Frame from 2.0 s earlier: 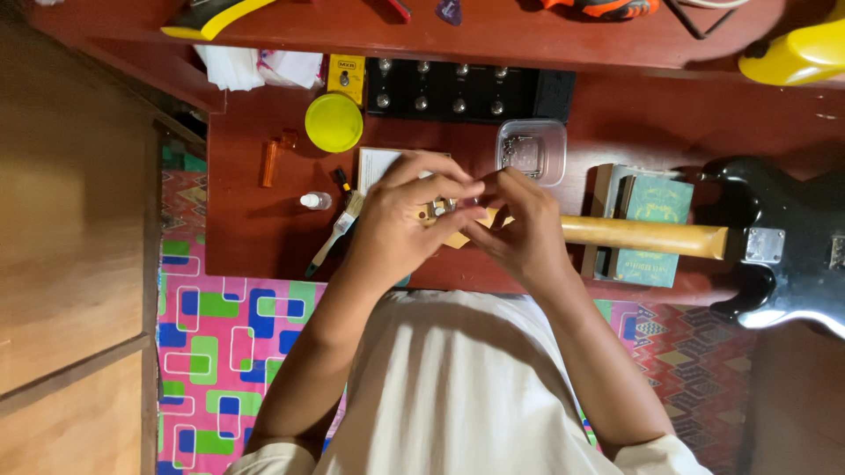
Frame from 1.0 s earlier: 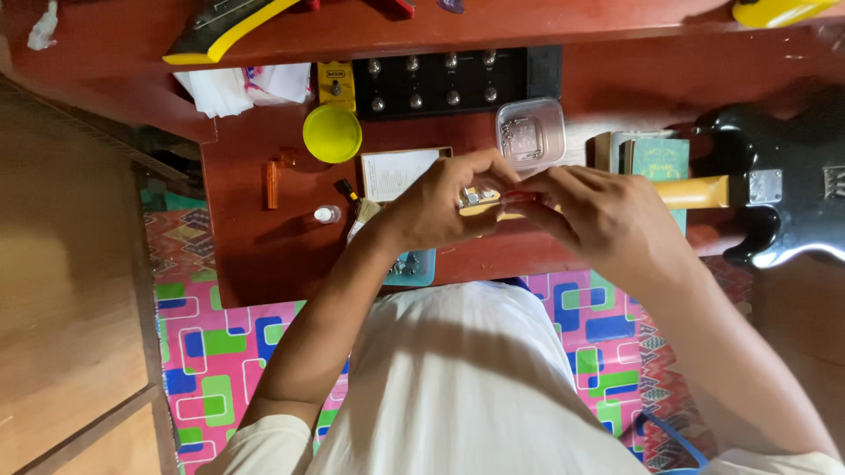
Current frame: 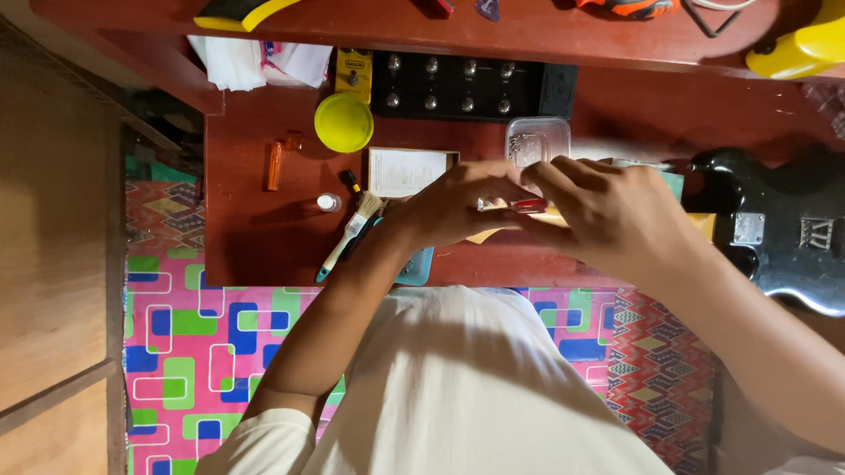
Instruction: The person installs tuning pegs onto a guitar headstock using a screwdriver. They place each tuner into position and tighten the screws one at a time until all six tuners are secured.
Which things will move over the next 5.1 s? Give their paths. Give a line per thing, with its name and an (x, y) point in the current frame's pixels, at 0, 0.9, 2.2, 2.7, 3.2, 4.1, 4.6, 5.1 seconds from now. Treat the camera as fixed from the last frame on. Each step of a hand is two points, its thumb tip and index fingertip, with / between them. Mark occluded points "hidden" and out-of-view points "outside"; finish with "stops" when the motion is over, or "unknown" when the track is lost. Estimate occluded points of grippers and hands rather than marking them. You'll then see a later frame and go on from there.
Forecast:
red-handled screwdriver: (526, 205) (522, 197) (520, 187) (496, 167) (353, 270) (357, 256) (372, 249) (386, 223)
chrome tuning peg: hidden hidden hidden hidden hidden hidden (385, 284) (433, 259)
left hand: (528, 221)/(537, 207) (511, 207)/(522, 199) (518, 202)/(524, 186) (495, 193)/(514, 180) (369, 276)/(370, 292) (367, 272)/(374, 268) (383, 264)/(388, 262) (432, 243)/(416, 251)
right hand: (506, 226)/(534, 182) (501, 191)/(566, 210) (512, 199)/(524, 176) (516, 183)/(527, 186) (470, 298)/(460, 289) (416, 259)/(404, 247) (386, 293)/(388, 281) (441, 266)/(443, 236)

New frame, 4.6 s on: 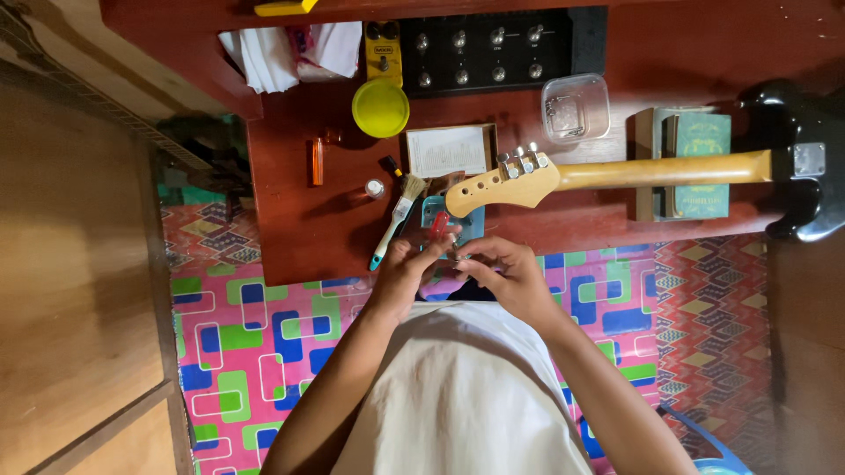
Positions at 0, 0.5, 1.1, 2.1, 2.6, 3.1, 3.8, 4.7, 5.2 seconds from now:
red-handled screwdriver: (440, 224) (452, 195) (500, 141) (483, 152) (494, 156) (491, 154) (491, 181) (419, 235) (410, 254)
chrome tuning peg: (454, 259) (499, 227) hidden (503, 167) (508, 174) (508, 172) (491, 168) stops
left hand: (453, 236)/(456, 236) (501, 208)/(483, 221) (532, 155)/(511, 163) (502, 161)/(482, 169) (511, 162)/(490, 164) (508, 165)/(486, 160) (501, 186)/(500, 171) (428, 245)/(419, 233) (421, 259)/(413, 246)
right hand: (457, 267)/(457, 255) (509, 232)/(506, 204) (527, 186)/(519, 173) (507, 189)/(502, 181) (511, 189)/(506, 182) (523, 189)/(519, 178) (561, 187)/(559, 174) (481, 242)/(475, 240) (462, 234)/(452, 230)

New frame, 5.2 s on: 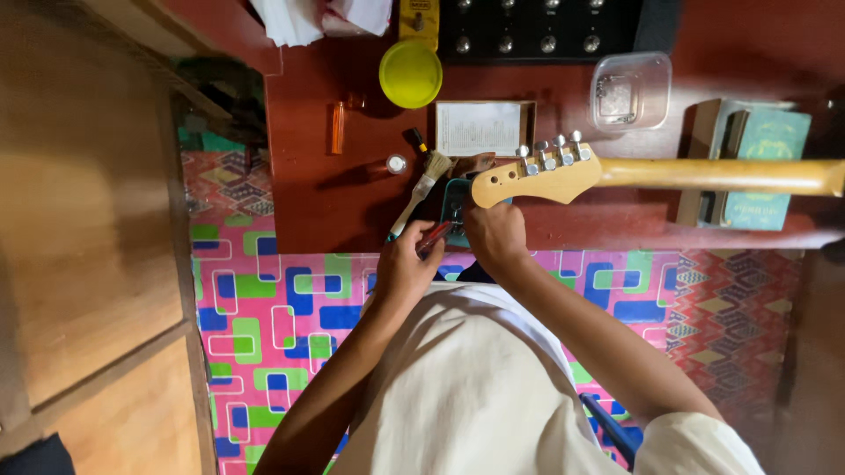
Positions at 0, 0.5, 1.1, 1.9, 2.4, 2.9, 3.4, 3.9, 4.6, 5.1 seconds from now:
red-handled screwdriver: (433, 236) (433, 234) (478, 200) (527, 178) (528, 177) (530, 177) (527, 177) (527, 179) (525, 179) (529, 188)
left hand: (444, 243)/(437, 228) (439, 249)/(437, 229) (481, 205)/(480, 196) (518, 187)/(535, 165) (516, 183)/(530, 169) (519, 186)/(529, 172) (517, 186)/(529, 167) (514, 187)/(532, 170) (514, 189)/(531, 168) (516, 195)/(539, 175)
right hand: (490, 218)/(479, 212) (484, 227)/(479, 233) (552, 194)/(552, 191) (546, 187)/(548, 181) (546, 187)/(549, 183) (543, 188)/(544, 185) (543, 190)/(544, 183) (545, 198)/(545, 181) (544, 193)/(544, 182) (550, 203)/(554, 185)

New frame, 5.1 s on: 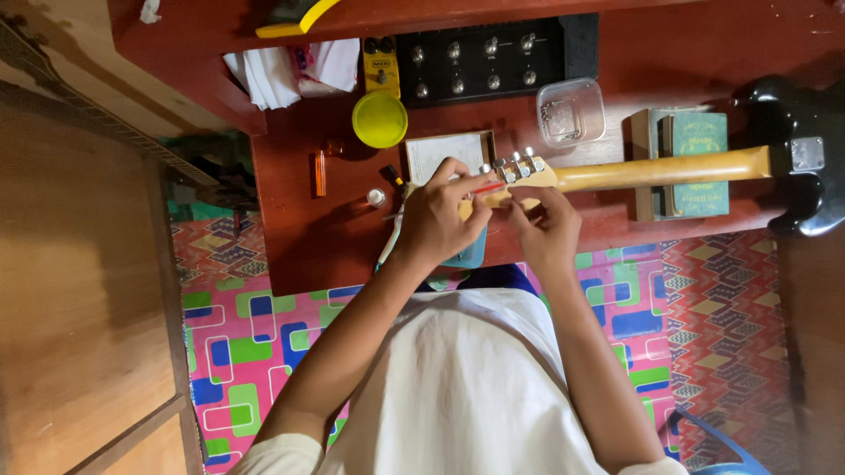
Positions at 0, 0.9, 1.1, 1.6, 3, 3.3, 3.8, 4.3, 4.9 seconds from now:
red-handled screwdriver: (487, 190) (617, 170) (606, 161) (603, 160) (574, 166) (569, 158) (578, 151) (587, 143) (573, 146)
left hand: (477, 197)/(493, 178) (503, 185)/(501, 187) (502, 185)/(503, 185) (502, 187)/(502, 184) (493, 186)/(495, 176) (493, 179)/(496, 165) (615, 139)/(614, 122) (602, 145)/(604, 130) (591, 142)/(600, 118)
right hand: (511, 206)/(512, 189) (631, 158)/(603, 162) (622, 153)/(596, 157) (617, 149)/(590, 157) (547, 170)/(551, 163) (543, 165)/(544, 156) (559, 156)/(572, 169) (561, 162)/(566, 156) (553, 168)/(562, 155)

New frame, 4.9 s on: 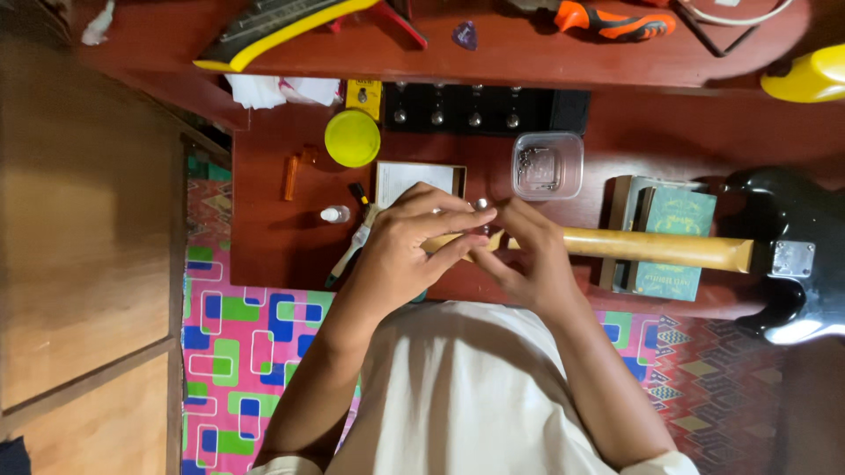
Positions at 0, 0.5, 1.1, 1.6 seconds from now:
left hand: (483, 238)/(493, 218) (469, 239)/(481, 223) (475, 251)/(479, 225) (487, 255)/(484, 231)
right hand: (471, 241)/(482, 230) (457, 250)/(471, 241) (452, 249)/(479, 233) (467, 245)/(494, 231)

